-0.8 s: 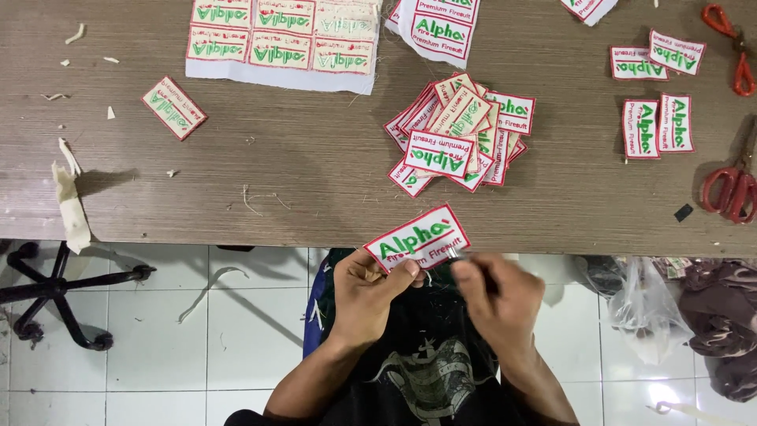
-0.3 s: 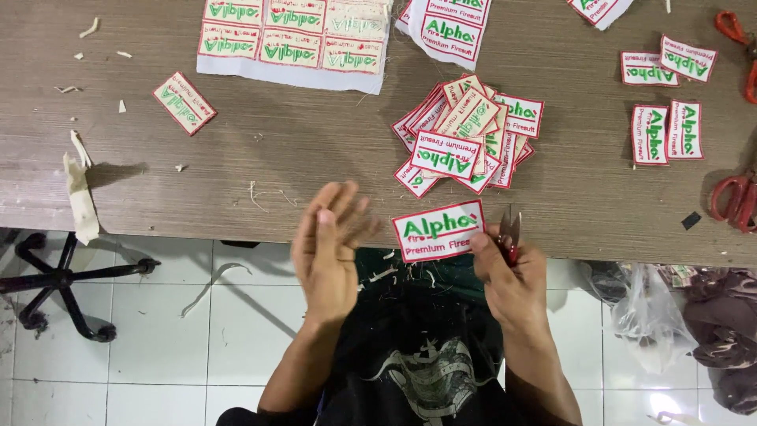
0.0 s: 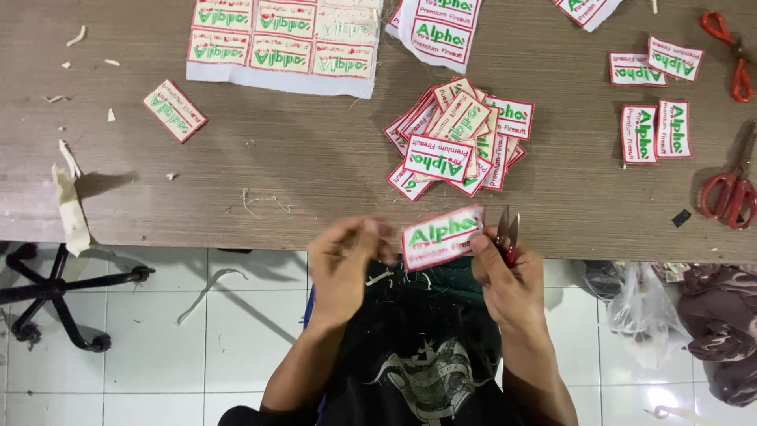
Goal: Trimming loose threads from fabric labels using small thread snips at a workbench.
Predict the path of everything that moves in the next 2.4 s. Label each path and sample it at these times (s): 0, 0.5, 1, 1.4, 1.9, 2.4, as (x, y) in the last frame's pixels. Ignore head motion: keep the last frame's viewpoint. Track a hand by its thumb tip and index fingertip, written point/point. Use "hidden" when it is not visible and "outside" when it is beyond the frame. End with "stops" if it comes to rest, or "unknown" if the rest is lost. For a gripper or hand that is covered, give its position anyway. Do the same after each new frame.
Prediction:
red-bordered Alpha fabric label: (442, 238) (455, 225) (453, 214) (444, 198) (449, 204) (454, 211)
small red thread snips: (507, 240) (519, 235) (510, 250) (447, 257) (447, 262) (476, 263)
left hand: (377, 224)/(383, 219) (393, 218)/(400, 218) (389, 221)/(395, 231) (413, 252)/(417, 260) (423, 268)/(426, 270) (426, 272)/(434, 274)
right hand: (479, 233)/(474, 242) (493, 228)/(487, 242) (483, 231)/(500, 229) (444, 255)/(462, 249) (442, 277)/(464, 254) (462, 271)/(473, 253)

